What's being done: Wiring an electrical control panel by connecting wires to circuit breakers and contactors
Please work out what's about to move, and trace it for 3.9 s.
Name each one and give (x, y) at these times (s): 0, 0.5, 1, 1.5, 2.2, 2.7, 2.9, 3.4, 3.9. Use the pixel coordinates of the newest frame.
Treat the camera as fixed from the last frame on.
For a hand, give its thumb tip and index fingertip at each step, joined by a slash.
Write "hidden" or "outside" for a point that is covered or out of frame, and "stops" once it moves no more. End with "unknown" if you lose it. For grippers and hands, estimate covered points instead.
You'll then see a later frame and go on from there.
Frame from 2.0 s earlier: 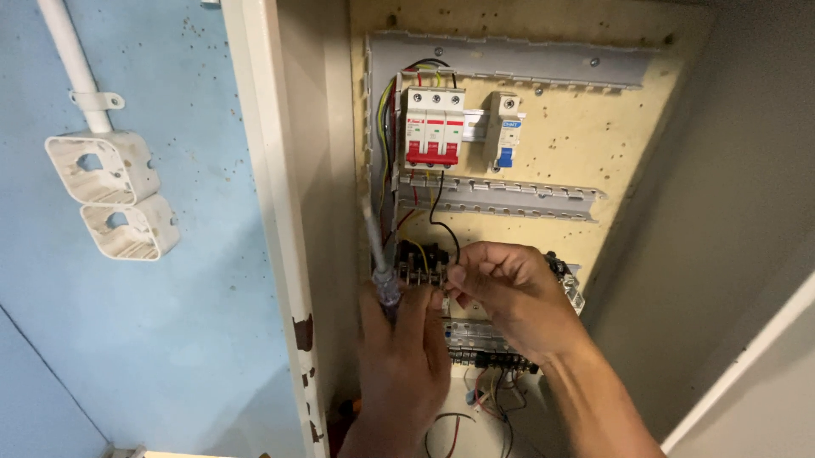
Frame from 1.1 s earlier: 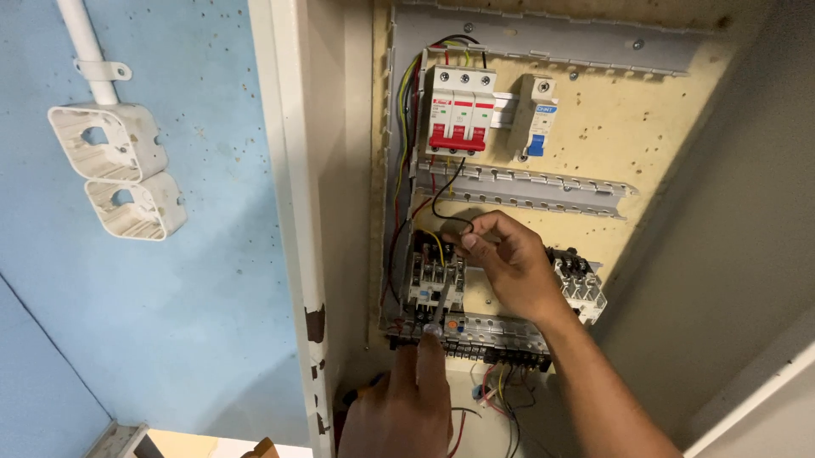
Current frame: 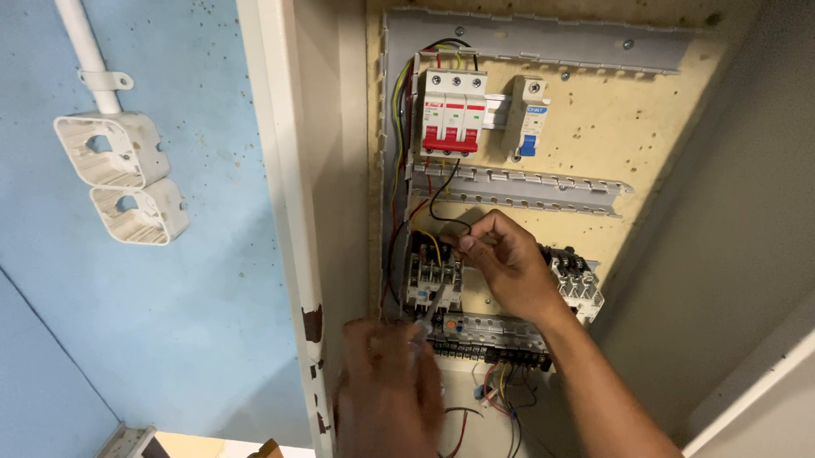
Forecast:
clear-handled tester screwdriver: (424, 324) (432, 316) (435, 327) (434, 321) (444, 330) (445, 329) (443, 327) stops
short black wire: (434, 216) (430, 214) (427, 213) (420, 213) stops
left hand: (423, 357)/(420, 336) (461, 349)/(430, 334) (450, 361)/(442, 353) (455, 354)/(431, 328) (477, 361)/(459, 358) (477, 377)/(447, 332) (475, 366)/(441, 333) (459, 357)/(449, 331) (463, 357)/(449, 332)
right hand: (466, 244)/(467, 247) (462, 246)/(461, 251) (459, 250)/(454, 252) (454, 252)/(447, 255) (451, 253)/(449, 257) (446, 259)/(442, 255) (446, 261)/(440, 258) (450, 257)/(446, 262) (450, 252)/(445, 257)

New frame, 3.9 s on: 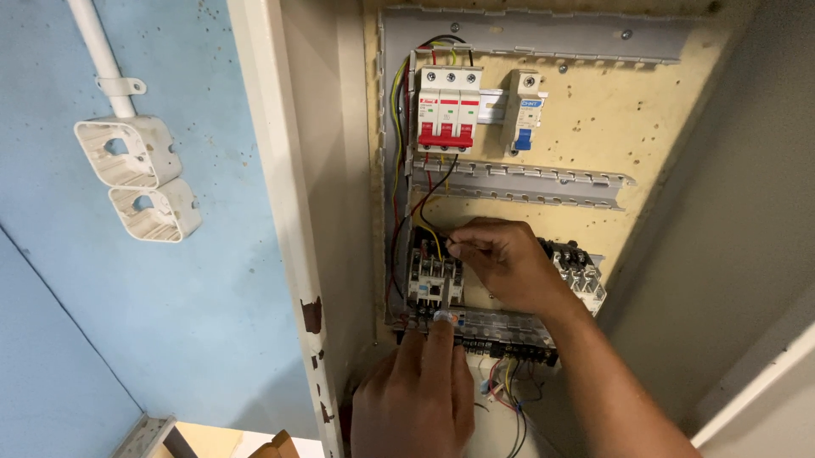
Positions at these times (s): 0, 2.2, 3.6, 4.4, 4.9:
clear-handled tester screwdriver: (443, 316) (419, 373) (433, 323) (437, 319) (441, 312)
left hand: (462, 350)/(449, 325) (421, 360)/(421, 350) (443, 348)/(425, 332) (482, 365)/(444, 308) (470, 351)/(430, 314)

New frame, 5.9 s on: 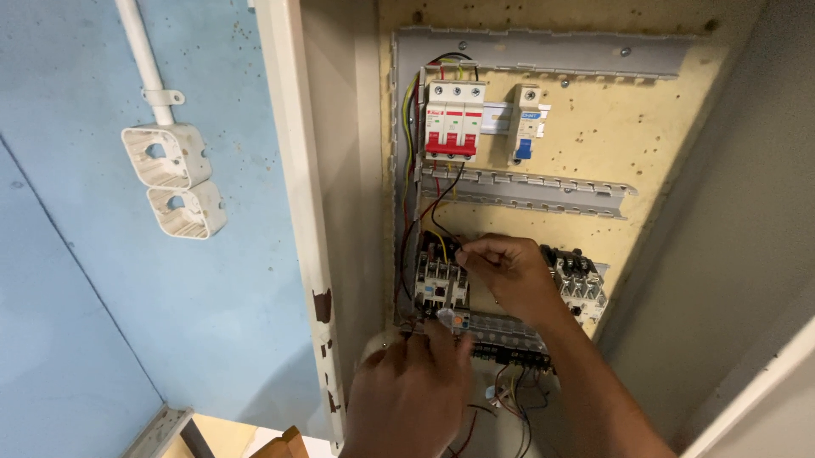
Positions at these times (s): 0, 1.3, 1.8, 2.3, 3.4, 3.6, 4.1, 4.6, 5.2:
clear-handled tester screwdriver: (446, 314) (448, 307) (442, 311) (451, 291) (453, 307) (449, 297) (452, 296) (452, 286) (450, 309)
left hand: (477, 343)/(435, 323) (459, 317)/(444, 297) (450, 354)/(452, 295) (451, 301)/(445, 280) (444, 316)/(461, 318) (447, 332)/(450, 323) (456, 359)/(447, 312) (449, 326)/(444, 296) (471, 314)/(456, 288)

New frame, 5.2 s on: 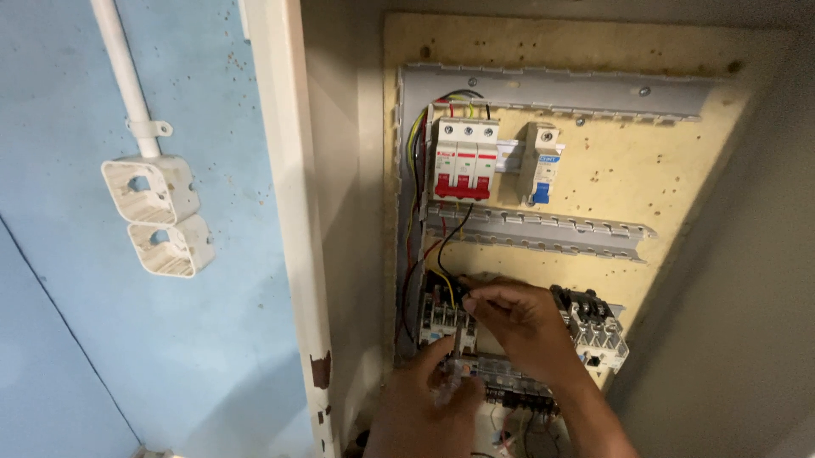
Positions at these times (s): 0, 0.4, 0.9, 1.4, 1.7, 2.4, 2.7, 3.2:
clear-handled tester screwdriver: (452, 364) (459, 346) (453, 331) (450, 330) (446, 342) (446, 336) (443, 334) (450, 327)
left hand: (477, 373)/(458, 337) (519, 415)/(455, 385) (458, 388)/(445, 330) (457, 409)/(447, 337) (442, 352)/(443, 333) (452, 387)/(443, 336) (441, 349)/(438, 332) (466, 390)/(455, 333)

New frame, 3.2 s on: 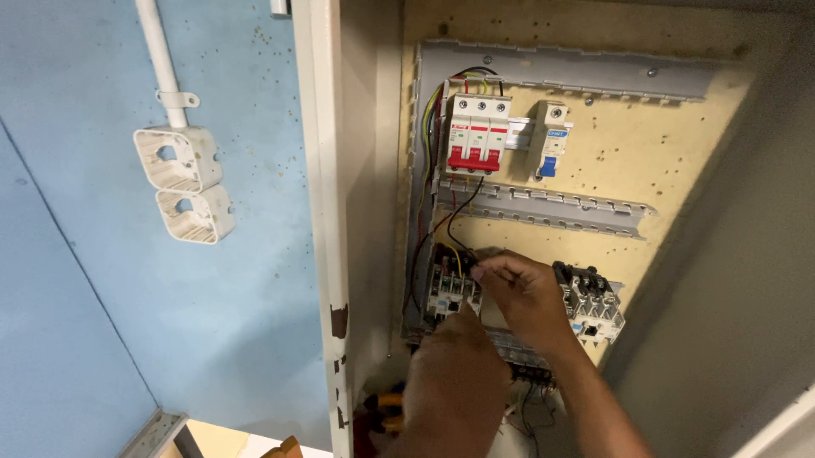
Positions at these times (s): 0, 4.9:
short black wire: (448, 226) (464, 220)
right hand: (477, 273)/(470, 276) (478, 198)/(476, 195)

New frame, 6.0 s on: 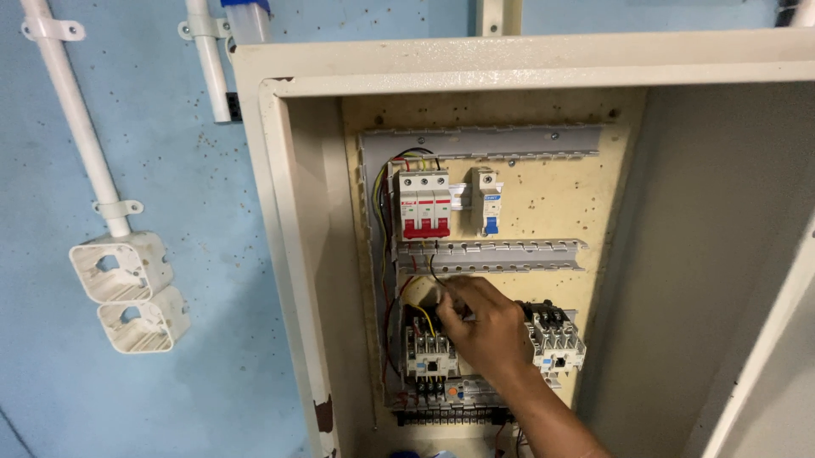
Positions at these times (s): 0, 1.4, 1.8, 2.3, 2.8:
clear-handled tester screwdriver: hidden (433, 276) (409, 313) (413, 307) (427, 309)
left hand: (400, 403)/(398, 394) (430, 283)/(431, 274) (428, 316)/(422, 313) (423, 305)/(425, 308) (425, 317)/(416, 307)
right hand: (442, 299)/(444, 285) (471, 304)/(467, 284) (468, 313)/(460, 300) (454, 311)/(446, 296) (444, 304)/(438, 295)

